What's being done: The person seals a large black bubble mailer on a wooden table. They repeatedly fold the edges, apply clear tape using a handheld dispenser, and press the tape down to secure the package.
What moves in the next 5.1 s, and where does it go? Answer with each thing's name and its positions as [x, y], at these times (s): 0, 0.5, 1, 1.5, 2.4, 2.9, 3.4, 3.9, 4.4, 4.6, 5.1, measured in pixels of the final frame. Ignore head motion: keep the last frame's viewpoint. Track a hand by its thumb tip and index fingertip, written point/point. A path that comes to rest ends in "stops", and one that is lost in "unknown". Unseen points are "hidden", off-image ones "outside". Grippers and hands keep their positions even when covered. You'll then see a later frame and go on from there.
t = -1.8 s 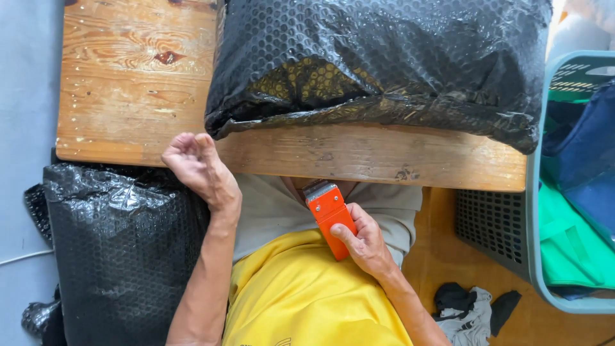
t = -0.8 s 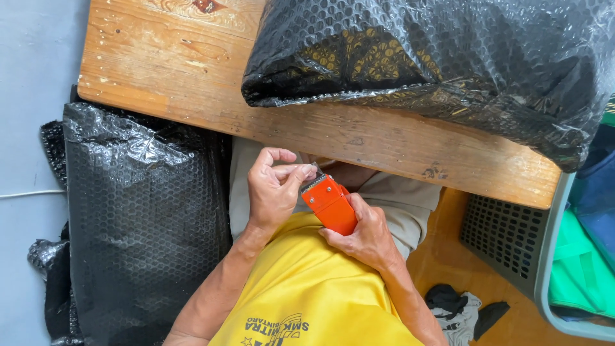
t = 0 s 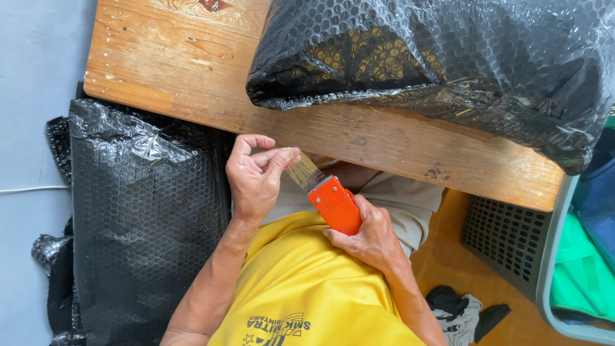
orange tape dispenser: [335, 205] [339, 197] [358, 197] [430, 186] [504, 180] stops
large stuffed black bubble mailer: [432, 60] [432, 60] [432, 60] [432, 60] [432, 60] [432, 60] [442, 43] [439, 43] [441, 43] [444, 42] [445, 40]
strip of clear tape: [303, 170] [322, 173] [354, 180] [395, 191] [362, 182] [382, 196] [393, 150] [329, 109] [258, 70] stops
left hand: [289, 148]/[274, 145] [319, 179]/[308, 177] [364, 230]/[367, 222] [377, 198]/[370, 186] [353, 183]/[342, 172] [314, 180]/[284, 155] [264, 92]/[270, 94] [259, 91]/[274, 94] [268, 92]/[275, 89] [268, 93]/[272, 87] [281, 101]/[259, 70]
right hand: [330, 231]/[345, 212] [324, 220]/[352, 205] [350, 224]/[365, 219] [406, 202]/[442, 200] [379, 195]/[374, 187] [397, 209]/[400, 215] [388, 169]/[410, 152] [313, 135]/[341, 112] [278, 97]/[277, 71] [272, 85]/[270, 63] [269, 88]/[280, 73]

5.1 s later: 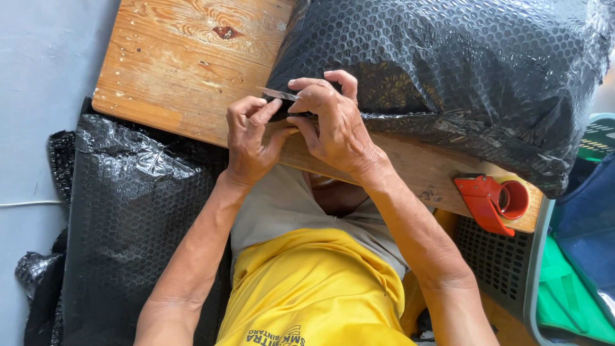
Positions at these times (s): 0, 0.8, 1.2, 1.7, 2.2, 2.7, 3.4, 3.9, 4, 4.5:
large stuffed black bubble mailer: [440, 77] [446, 72] [446, 66] [449, 66] [447, 61] [449, 59] [450, 61] [450, 62] [448, 63] [443, 62]
strip of clear tape: [278, 94] [288, 80] [321, 71] [295, 83] [289, 97] [285, 99] [293, 98] [298, 92] [296, 90] hidden
left hand: [294, 126]/[276, 98] [281, 104]/[277, 103] [281, 104]/[278, 93] [280, 106]/[280, 103] [272, 100]/[273, 104] [270, 101]/[274, 104] [282, 99]/[277, 101] [279, 94]/[271, 99] [280, 93]/[264, 97] [276, 93]/[263, 99]
right hand: [286, 114]/[299, 102] [302, 92]/[310, 74] [331, 114]/[345, 80] [311, 95]/[315, 80] [300, 106]/[313, 90] [287, 110]/[304, 96] [287, 99]/[302, 83] [292, 94]/[316, 38] [291, 87]/[317, 44] [276, 73]/[311, 51]

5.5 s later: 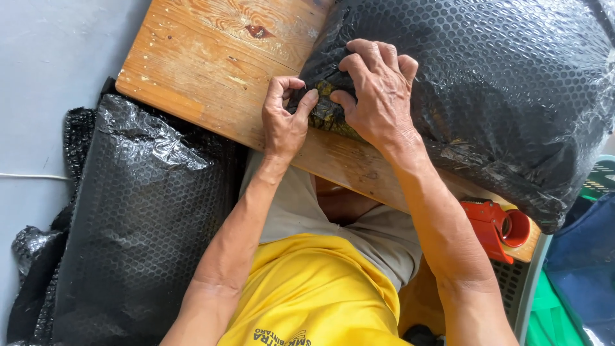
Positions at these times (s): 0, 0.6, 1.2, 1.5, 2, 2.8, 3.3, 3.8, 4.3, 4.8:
large stuffed black bubble mailer: [466, 94] [466, 95] [461, 97] [462, 98] [465, 98] [481, 89] [486, 87] [484, 91] [482, 98] [487, 100]
left hand: [314, 92]/[303, 86] [303, 66]/[298, 80] [310, 106]/[299, 79] [309, 104]/[298, 80] [316, 108]/[299, 82] [344, 99]/[319, 54] [340, 88]/[327, 57] [348, 96]/[330, 54] [344, 99]/[329, 58] [360, 112]/[350, 81]
right hand: [332, 99]/[344, 69] [340, 91]/[345, 68] [311, 95]/[350, 66] [327, 120]/[348, 64] [340, 102]/[350, 70] [443, 82]/[485, 45] [463, 90]/[515, 46] [457, 91]/[519, 46] [493, 112]/[544, 59] [483, 212]/[516, 210]

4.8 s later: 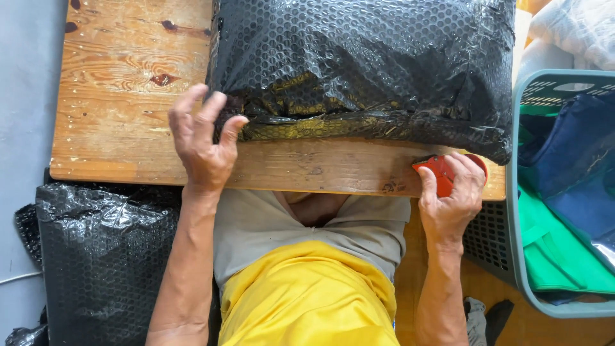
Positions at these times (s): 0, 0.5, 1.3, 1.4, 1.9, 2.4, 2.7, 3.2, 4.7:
orange tape dispenser: [448, 175] [450, 176] [446, 179] [446, 179] [446, 179] [446, 179] [446, 179] [450, 175] [340, 237]
large stuffed black bubble mailer: [361, 65] [363, 62] [357, 66] [358, 66] [362, 69] [363, 69] [364, 71] [360, 71] [373, 50]
left hand: [250, 119]/[227, 95] [291, 127]/[277, 105] [271, 122]/[264, 128] [271, 121]/[263, 126] [273, 112]/[265, 109] [278, 118]/[268, 110] [277, 113]/[267, 116] [276, 114]/[272, 111] [309, 191]/[321, 183]
right hand: [418, 170]/[447, 156] [408, 175]/[439, 159] [279, 136]/[282, 127] [278, 131]/[283, 127] [283, 115]/[289, 117] [283, 115]/[296, 117] [284, 120]/[303, 119] [430, 183]/[467, 176] [342, 244]/[344, 242]

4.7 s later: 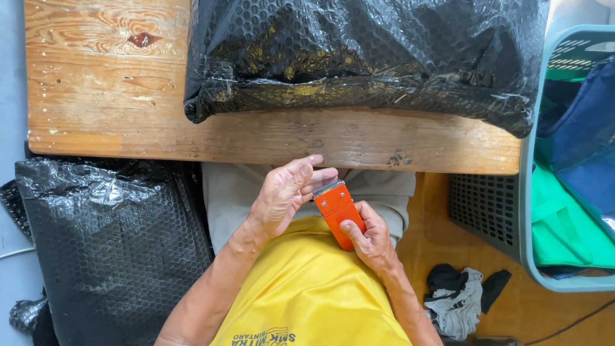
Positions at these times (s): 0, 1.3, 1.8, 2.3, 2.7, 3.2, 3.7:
orange tape dispenser: [340, 214] [329, 210] [332, 200] [335, 186] [337, 175] [360, 175] [404, 174]
left hand: [307, 167]/[321, 157] [318, 179]/[310, 159] [309, 142]/[300, 119] [309, 115]/[298, 85] [311, 114]/[298, 76] [363, 175]/[381, 160] [400, 186]/[428, 171]
right hand: [343, 221]/[344, 219] [320, 235]/[340, 215] [326, 226]/[348, 211] [328, 212]/[342, 191] [326, 202]/[340, 178] [335, 194]/[357, 179] [363, 190]/[388, 185]

